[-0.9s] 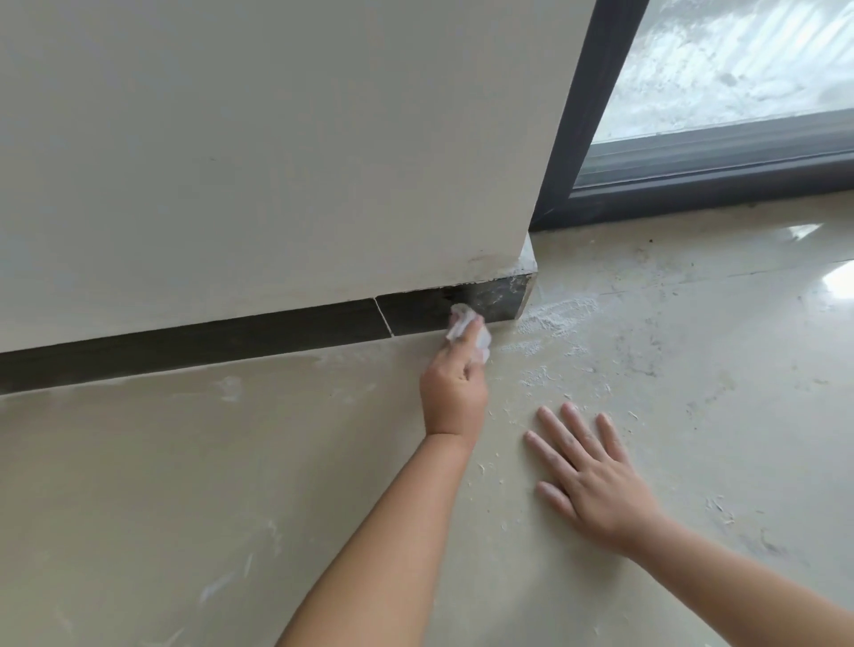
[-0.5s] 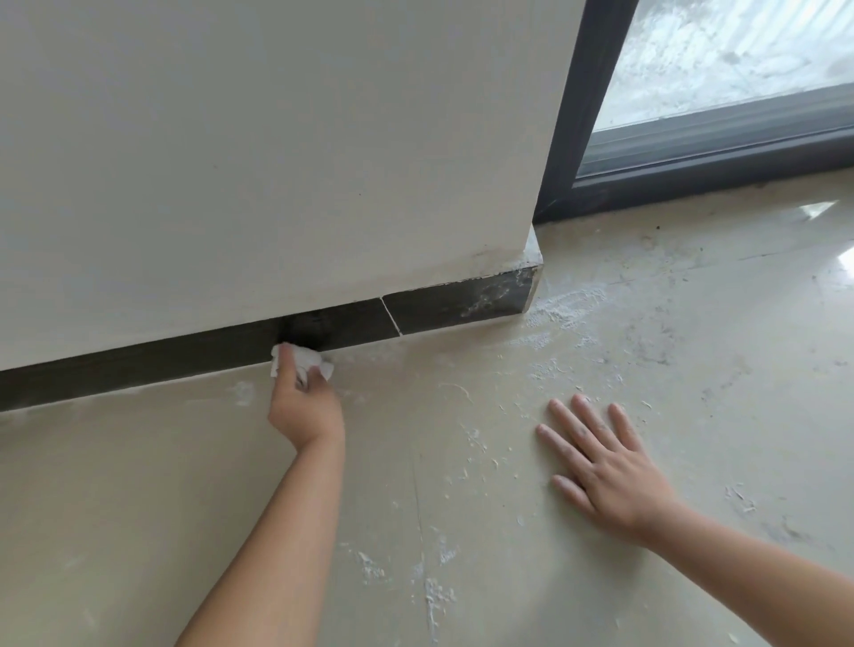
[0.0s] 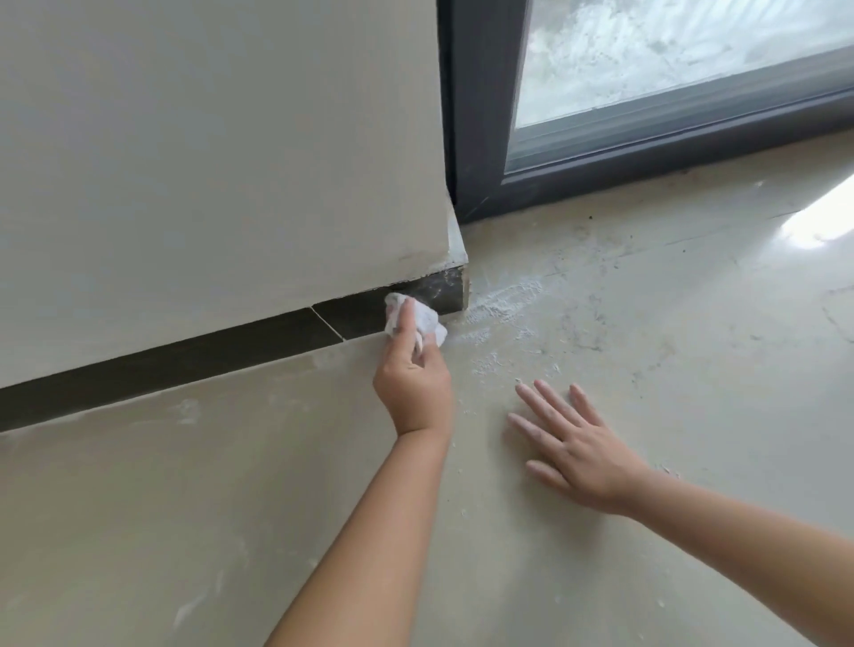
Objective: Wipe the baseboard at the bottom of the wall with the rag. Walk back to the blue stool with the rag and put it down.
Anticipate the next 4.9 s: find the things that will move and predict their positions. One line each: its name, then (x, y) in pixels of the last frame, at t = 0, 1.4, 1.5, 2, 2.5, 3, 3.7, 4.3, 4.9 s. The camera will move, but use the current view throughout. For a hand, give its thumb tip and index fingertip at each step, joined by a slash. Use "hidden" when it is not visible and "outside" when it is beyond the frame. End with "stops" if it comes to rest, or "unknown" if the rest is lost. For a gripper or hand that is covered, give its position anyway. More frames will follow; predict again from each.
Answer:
white cloth rag: (416, 321) (552, 307) (511, 322) (380, 336) (496, 307) hidden hidden hidden hidden
left hand: (418, 336)/(398, 299) (546, 324)/(534, 300) (527, 335)/(507, 312) (389, 334)/(352, 318) (509, 323)/(488, 279) unknown
right hand: (520, 446)/(512, 406) (549, 422)/(539, 392) (550, 423)/(539, 393) (548, 427)/(539, 396) (543, 431)/(541, 404) unknown

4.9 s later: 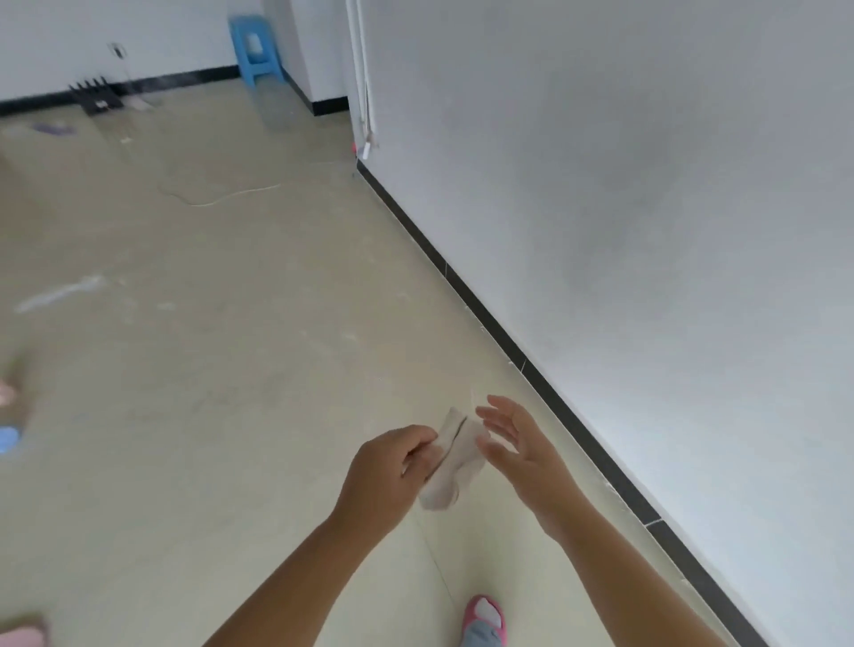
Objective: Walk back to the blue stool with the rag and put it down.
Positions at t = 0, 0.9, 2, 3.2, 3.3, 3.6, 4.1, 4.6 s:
white cloth rag: (454, 459) (302, 152) (216, 52) outside outside outside outside outside
left hand: (443, 440)/(430, 467) (280, 127)/(285, 123) (199, 37)/(199, 32) outside outside outside outside outside
right hand: (467, 434)/(478, 401) (302, 132)/(297, 121) (208, 39)/(208, 34) outside outside outside outside outside

